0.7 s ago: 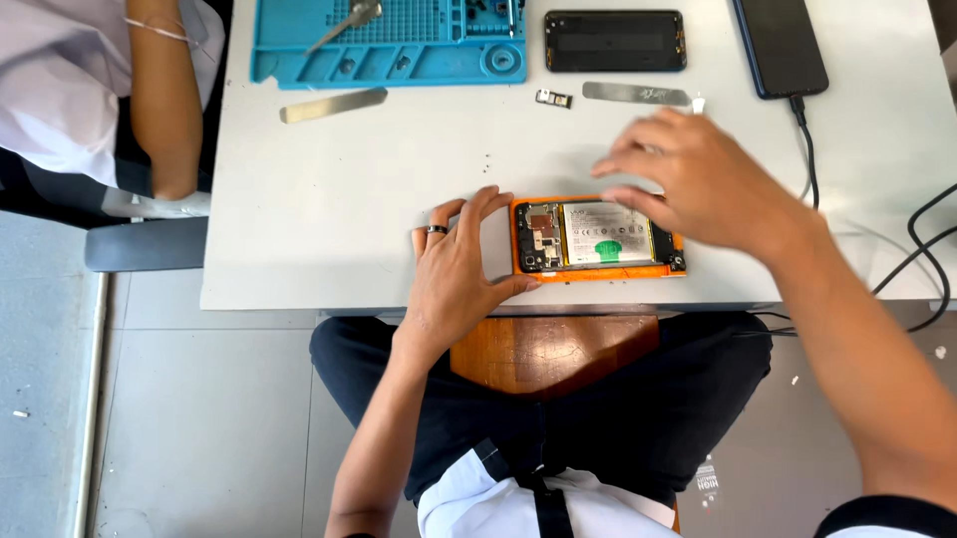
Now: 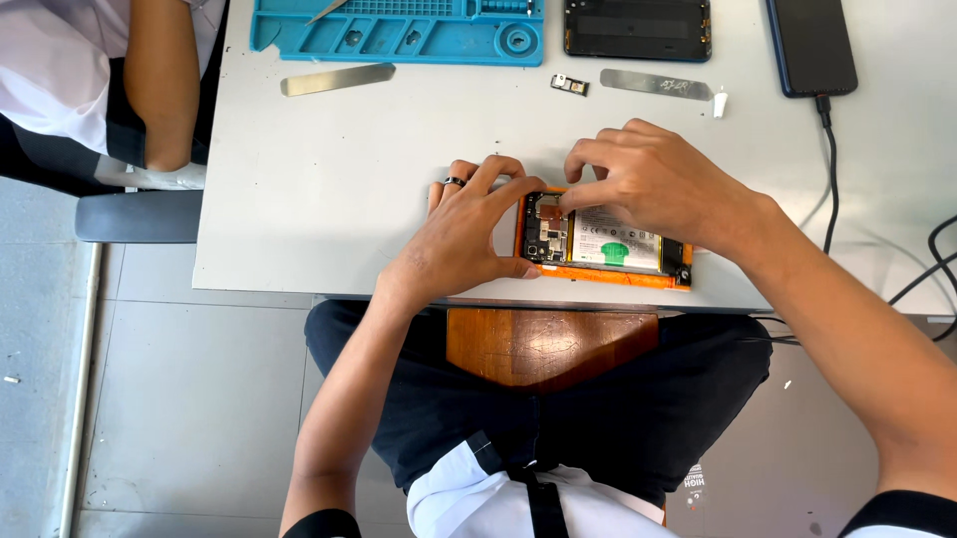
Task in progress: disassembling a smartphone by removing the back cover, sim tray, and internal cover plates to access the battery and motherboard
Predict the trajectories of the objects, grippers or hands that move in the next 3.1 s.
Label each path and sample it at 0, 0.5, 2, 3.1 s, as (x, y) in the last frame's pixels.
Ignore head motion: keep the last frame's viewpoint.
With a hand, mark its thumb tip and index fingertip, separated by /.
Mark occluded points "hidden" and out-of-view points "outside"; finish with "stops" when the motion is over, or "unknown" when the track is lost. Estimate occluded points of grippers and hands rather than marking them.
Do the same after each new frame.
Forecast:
left hand: (536, 280)/(539, 189) (524, 276)/(538, 190) (517, 276)/(541, 190) (529, 272)/(545, 189)
right hand: (585, 189)/(574, 204) (569, 194)/(583, 195) (555, 216)/(576, 213) (669, 107)/(664, 112)

